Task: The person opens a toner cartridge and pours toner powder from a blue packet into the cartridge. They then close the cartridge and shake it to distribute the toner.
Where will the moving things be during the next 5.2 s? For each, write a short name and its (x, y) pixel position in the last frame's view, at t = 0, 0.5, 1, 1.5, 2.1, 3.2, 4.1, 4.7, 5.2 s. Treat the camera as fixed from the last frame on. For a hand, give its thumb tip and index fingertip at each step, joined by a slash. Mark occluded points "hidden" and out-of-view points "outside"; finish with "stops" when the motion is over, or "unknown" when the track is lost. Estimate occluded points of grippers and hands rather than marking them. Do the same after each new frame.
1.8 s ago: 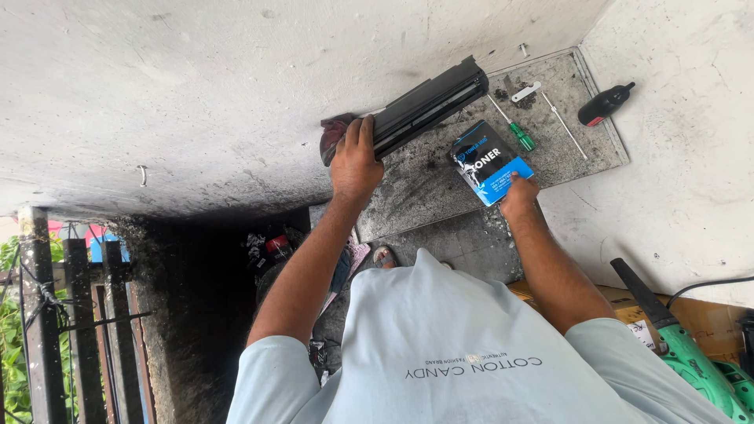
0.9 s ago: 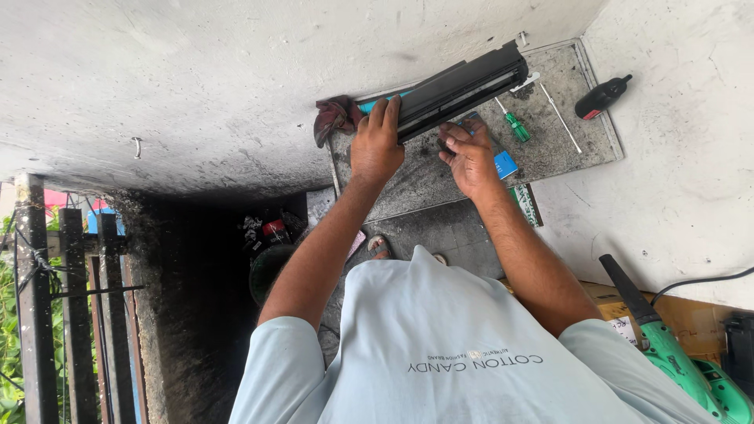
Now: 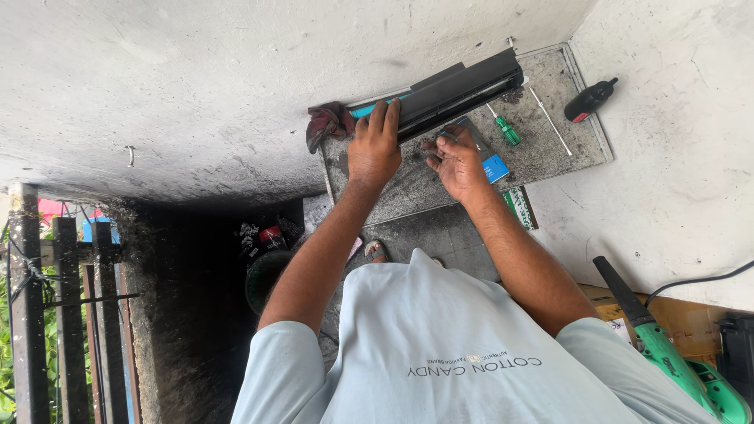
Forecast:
black toner cartridge: (451, 98) (444, 95) (443, 91) (443, 86) (440, 86) (453, 86) (474, 90) (469, 96) (458, 98)
left hand: (382, 137)/(394, 98) (379, 136)/(390, 97) (385, 145)/(387, 96) (394, 148)/(383, 99) (396, 149)/(381, 99) (398, 147)/(390, 98) (399, 144)/(408, 97) (396, 143)/(402, 102) (388, 140)/(394, 103)
right hand: (442, 140)/(447, 127) (442, 136)/(447, 122) (462, 119)/(466, 111) (432, 140)/(448, 121) (450, 127)/(468, 106) (455, 134)/(466, 111) (447, 148)/(455, 114) (465, 145)/(470, 116) (462, 145)/(464, 116)

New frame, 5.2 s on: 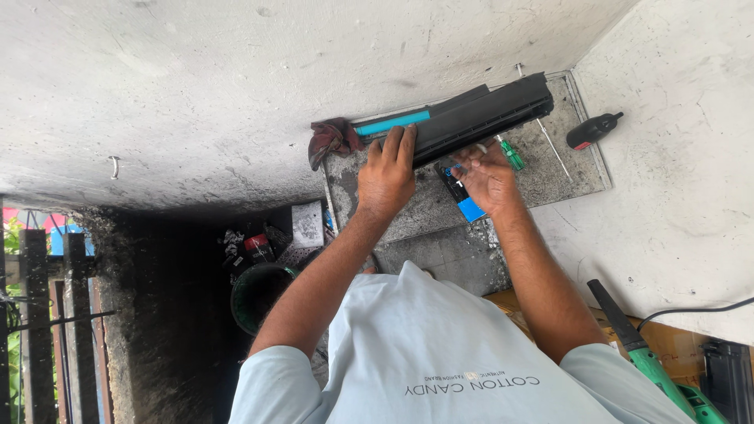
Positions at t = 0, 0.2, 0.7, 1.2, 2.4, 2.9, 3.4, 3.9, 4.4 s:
black toner cartridge: (474, 122) (468, 121) (443, 113) (447, 113) (468, 130) (462, 134) (450, 146) (427, 155) (430, 143)
blue and black toner packet: (465, 188) (465, 188) (465, 188) (465, 188) (465, 188) (465, 188) (465, 188) (465, 188) (504, 166)
left hand: (400, 161)/(409, 125) (400, 171)/(406, 125) (411, 179)/(388, 129) (413, 182)/(386, 134) (409, 181)/(395, 135) (397, 184)/(390, 137) (386, 187)/(390, 146) (375, 196)/(381, 158) (384, 201)/(381, 158)
right hand: (473, 167)/(475, 138) (446, 178)/(447, 150) (444, 172)/(456, 151) (474, 148)/(494, 124) (437, 192)/(452, 165) (459, 184)/(481, 163) (460, 221)/(468, 200) (510, 228)/(517, 220) (501, 209)/(504, 213)

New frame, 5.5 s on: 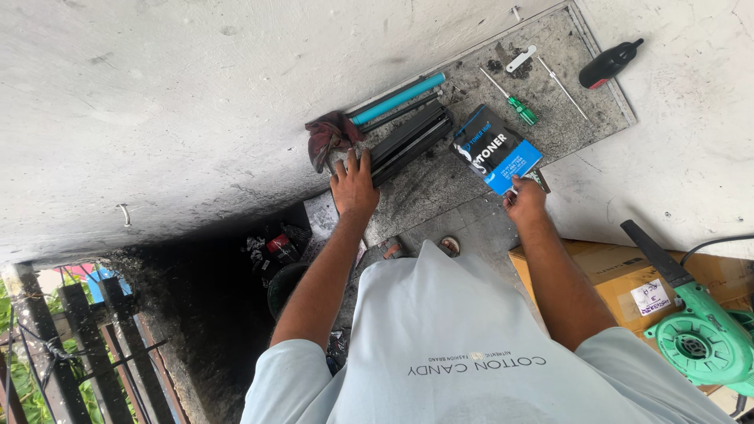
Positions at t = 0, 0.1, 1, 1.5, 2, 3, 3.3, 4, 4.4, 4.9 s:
black toner cartridge: (405, 143) (338, 129) stops
blue and black toner packet: (496, 150) (506, 154) (431, 157) (344, 151) (356, 140) (296, 265) stops
thin black roller: (401, 113) (401, 113) (401, 113) (401, 113) (401, 113) (401, 113) (401, 113) (401, 113) (401, 113) (339, 107)
left hand: (376, 193)/(363, 148) (377, 194)/(365, 145) (410, 188)/(398, 180) (328, 169)/(326, 174) (347, 146)/(341, 146) (394, 217)/(385, 207) (389, 225)/(382, 216) (345, 184)/(320, 153) (344, 181)/(316, 154) (341, 190)/(315, 172)
right hand: (513, 173)/(514, 175) (524, 180)/(526, 181) (450, 187)/(443, 178) (464, 182)/(461, 179) (541, 237)/(539, 235) (537, 294)/(531, 285) (528, 233)/(530, 230) (385, 121)/(388, 118) (374, 119)/(369, 110) (377, 104)/(374, 97)

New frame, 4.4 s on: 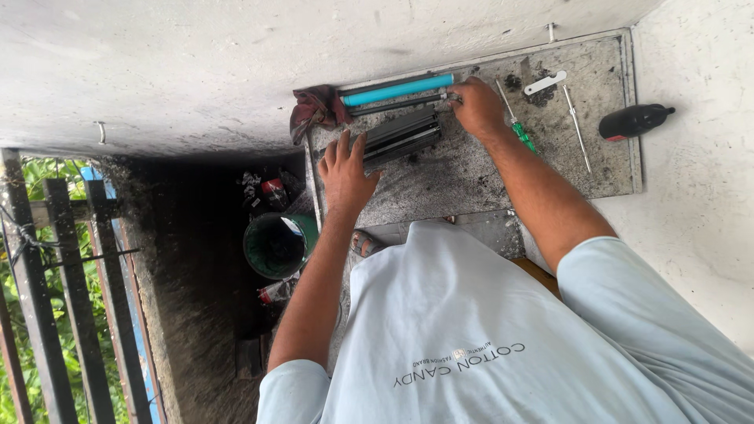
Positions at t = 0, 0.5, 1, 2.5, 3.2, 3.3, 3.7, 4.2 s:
maroon cleaning rag: (317, 111) (317, 111) (317, 111) (317, 111) (341, 94) (338, 99) (348, 107) (303, 106)
thin black roller: (397, 105) (417, 88) (420, 83) (459, 94) (433, 117) (435, 127) stops
left hand: (379, 177)/(362, 134) (371, 188)/(351, 154) (370, 190)/(350, 159) (372, 191)/(354, 164) (336, 126)/(324, 91) (333, 122)/(319, 78) (341, 115)/(344, 107) (299, 103)/(320, 68)
right hand: (450, 108)/(450, 94) (463, 90)/(465, 80) (474, 81)/(472, 74) (511, 101)/(511, 95) (503, 126)/(508, 107) (508, 116)/(516, 100) (395, 116)/(399, 92) (349, 123)/(332, 101)

